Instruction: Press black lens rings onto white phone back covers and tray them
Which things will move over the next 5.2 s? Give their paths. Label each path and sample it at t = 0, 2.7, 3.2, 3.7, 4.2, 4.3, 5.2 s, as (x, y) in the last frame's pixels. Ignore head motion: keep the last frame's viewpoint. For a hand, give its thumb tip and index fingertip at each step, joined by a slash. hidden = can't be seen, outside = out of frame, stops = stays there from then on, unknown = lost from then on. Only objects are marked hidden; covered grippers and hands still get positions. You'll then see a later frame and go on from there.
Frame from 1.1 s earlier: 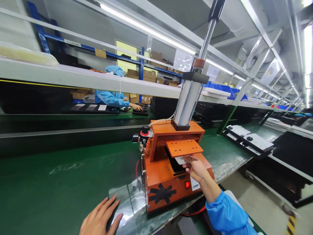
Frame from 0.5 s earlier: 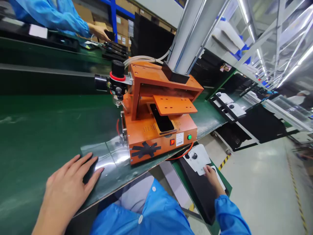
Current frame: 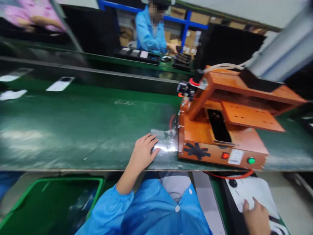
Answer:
white phone back cover: (61, 84) (99, 83) (110, 85) (129, 85) (140, 160) (142, 160) (136, 161)
left hand: (158, 149)/(157, 141) (113, 101)/(108, 97) (112, 92)/(106, 91) (118, 87)/(115, 87) (132, 168)/(131, 159) (139, 174)/(137, 161) (148, 183)/(140, 161)

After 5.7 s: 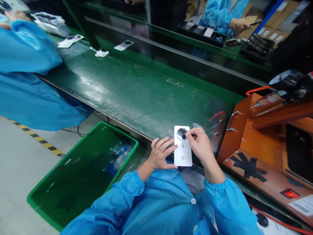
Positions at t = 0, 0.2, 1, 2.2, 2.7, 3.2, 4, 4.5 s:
white phone back cover: (182, 146) (182, 147) (183, 147) (209, 175) (305, 151) (303, 152) (308, 167) (309, 168)
left hand: (177, 168)/(176, 146) (177, 168)/(176, 147) (177, 168)/(176, 146) (170, 163)/(169, 140) (169, 153)/(171, 140) (169, 153)/(171, 140) (172, 152)/(171, 139) (224, 174)/(233, 160)
right hand: (188, 134)/(186, 137) (188, 133)/(187, 136) (190, 133)/(188, 136) (222, 194)/(216, 180) outside/(305, 158) outside/(306, 162) outside outside

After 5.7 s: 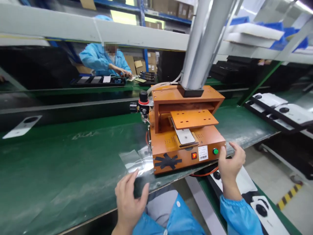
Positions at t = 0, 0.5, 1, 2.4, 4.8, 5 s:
white phone back cover: (23, 127) (23, 127) (23, 127) (23, 127) (69, 117) (68, 119)
clear plastic film strip: (131, 163) (131, 163) (131, 163) (135, 173) (136, 158) (136, 158)
left hand: (147, 181)/(139, 169) (167, 158)/(150, 145) (142, 190)/(138, 174) (120, 154)/(123, 153) (74, 124)/(64, 125) (72, 124)/(63, 126)
right hand: (221, 146)/(227, 141) (216, 150)/(225, 147) (196, 176)/(200, 170) (119, 152)/(121, 152) unknown

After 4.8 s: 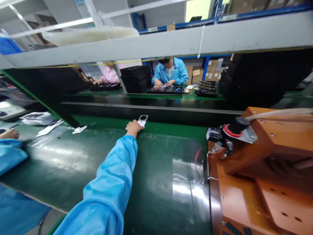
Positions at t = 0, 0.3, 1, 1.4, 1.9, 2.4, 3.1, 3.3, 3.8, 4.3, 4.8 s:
white phone back cover: (142, 121) (142, 123) (145, 167) outside (154, 229) (155, 227) (155, 228) (155, 227) (158, 225) (158, 227) (160, 227)

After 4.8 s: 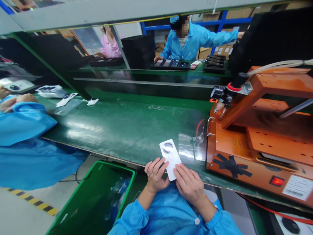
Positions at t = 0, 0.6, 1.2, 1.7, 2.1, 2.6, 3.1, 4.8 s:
white phone back cover: (276, 157) (290, 154) (306, 149) (262, 181) (225, 208) (235, 211) hidden outside
white phone back cover: (171, 159) (226, 194) (287, 185) (288, 178) (276, 142) (270, 145) (278, 162) (278, 162)
left hand: (168, 173)/(168, 163) (179, 162)/(180, 157) (311, 138)/(304, 131) unknown
right hand: (178, 178)/(173, 170) (254, 233)/(242, 221) (295, 215)/(293, 203) (291, 203)/(294, 192) (285, 162)/(274, 151) (268, 162)/(266, 151) (303, 200)/outside outside

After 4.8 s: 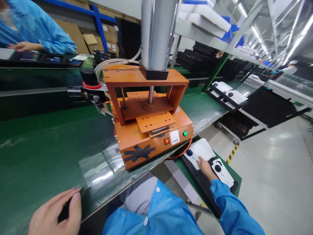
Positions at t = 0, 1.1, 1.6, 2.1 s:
clear plastic film strip: (95, 173) (95, 173) (72, 189) (79, 191)
left hand: (80, 198)/(80, 190) (55, 206)/(65, 197) (87, 166)/(83, 158) (83, 166)/(80, 163)
right hand: (198, 160)/(198, 158) (141, 188)/(133, 192) (102, 191)/(95, 194) (81, 162)/(82, 162)

